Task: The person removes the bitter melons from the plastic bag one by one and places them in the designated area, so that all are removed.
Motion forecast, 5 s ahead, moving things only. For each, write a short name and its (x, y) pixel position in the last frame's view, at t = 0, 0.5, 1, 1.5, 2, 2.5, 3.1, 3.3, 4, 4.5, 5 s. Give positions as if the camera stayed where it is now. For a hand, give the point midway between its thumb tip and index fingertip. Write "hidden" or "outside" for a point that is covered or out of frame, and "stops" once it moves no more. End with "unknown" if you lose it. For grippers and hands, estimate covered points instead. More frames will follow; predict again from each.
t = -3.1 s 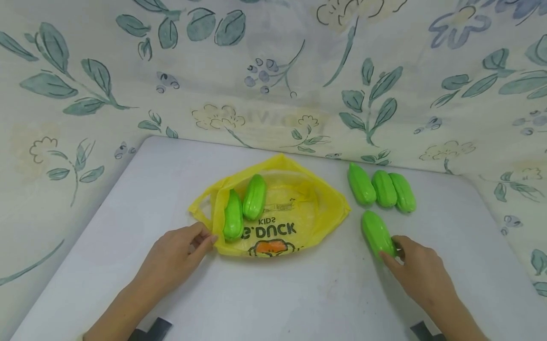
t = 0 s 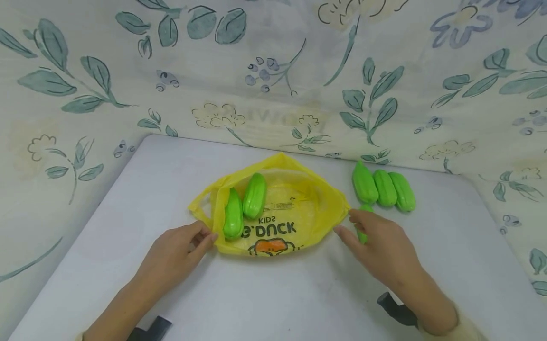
green toy bitter melon: (254, 196) (254, 196) (254, 196) (254, 196) (254, 196) (254, 195) (253, 194) (252, 195) (254, 197) (256, 200) (264, 205)
right hand: (326, 221) (293, 215) (267, 210) (254, 209) (248, 214) (245, 213) (246, 213) (247, 214) (253, 215) (258, 217) (267, 222)

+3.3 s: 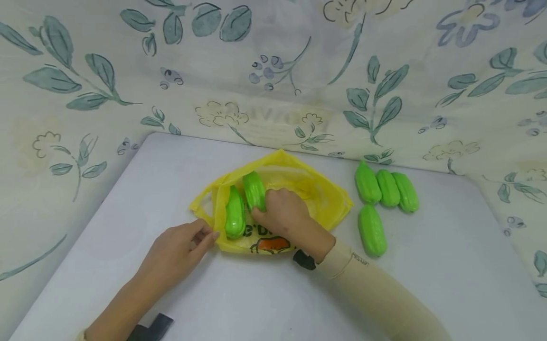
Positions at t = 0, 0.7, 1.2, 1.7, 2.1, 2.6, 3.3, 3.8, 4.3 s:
green toy bitter melon: (255, 193) (257, 196) (259, 199) (267, 203) (275, 206) (283, 207) (302, 211) (327, 215) (343, 220)
right hand: (250, 212) (256, 214) (261, 216) (270, 221) (277, 223) (285, 227) (302, 230) (326, 232) (341, 235)

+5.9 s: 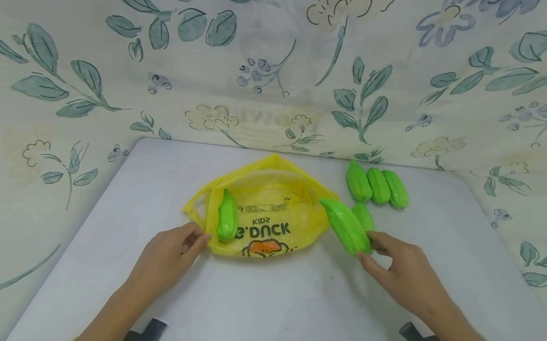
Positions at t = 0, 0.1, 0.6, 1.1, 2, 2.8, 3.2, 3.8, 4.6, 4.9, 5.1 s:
green toy bitter melon: (346, 226) (349, 226) (364, 226) (379, 226) (390, 223) (385, 224) (384, 226) (383, 225) (379, 223) stops
right hand: (346, 244) (347, 244) (358, 244) (371, 242) (382, 237) (380, 236) (379, 236) (377, 236) (377, 230) (372, 227) (365, 225)

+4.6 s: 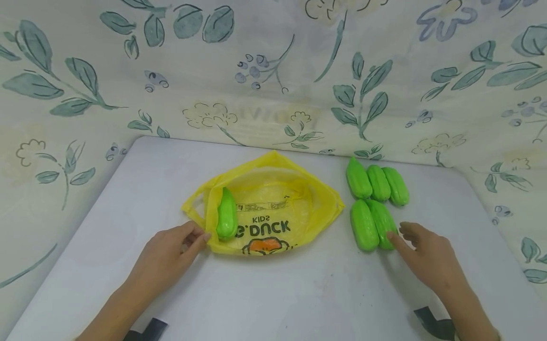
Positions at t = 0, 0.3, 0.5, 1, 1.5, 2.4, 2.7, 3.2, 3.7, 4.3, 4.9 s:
right hand: (378, 228) (373, 225) (366, 223) (347, 219) (322, 219) (274, 221) (262, 222) (244, 227) (231, 230) (228, 233) (225, 233)

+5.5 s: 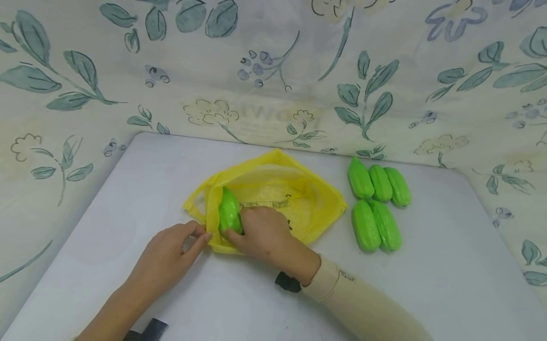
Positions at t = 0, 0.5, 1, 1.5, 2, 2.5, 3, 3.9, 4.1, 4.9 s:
green toy bitter melon: (230, 212) (232, 213) (234, 213) (237, 216) (241, 217) (246, 218) (251, 219) (262, 220) (264, 219) (272, 219)
right hand: (223, 231) (226, 230) (230, 228) (232, 227) (238, 229) (244, 229) (249, 228) (261, 227) (262, 227) (270, 229)

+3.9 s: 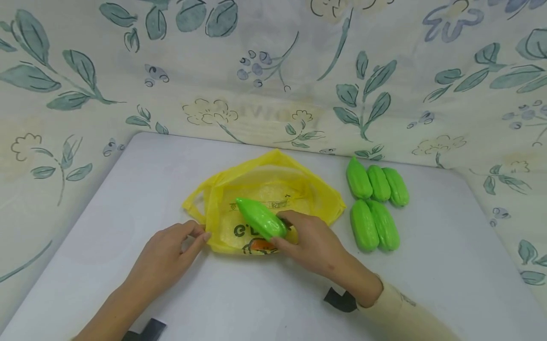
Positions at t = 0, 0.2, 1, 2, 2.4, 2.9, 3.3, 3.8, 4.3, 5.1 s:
green toy bitter melon: (262, 220) (263, 219) (271, 219) (283, 218) (286, 220) (290, 221) (291, 222) (299, 222) (303, 223) (313, 228)
right hand: (260, 226) (262, 226) (270, 228) (285, 229) unknown

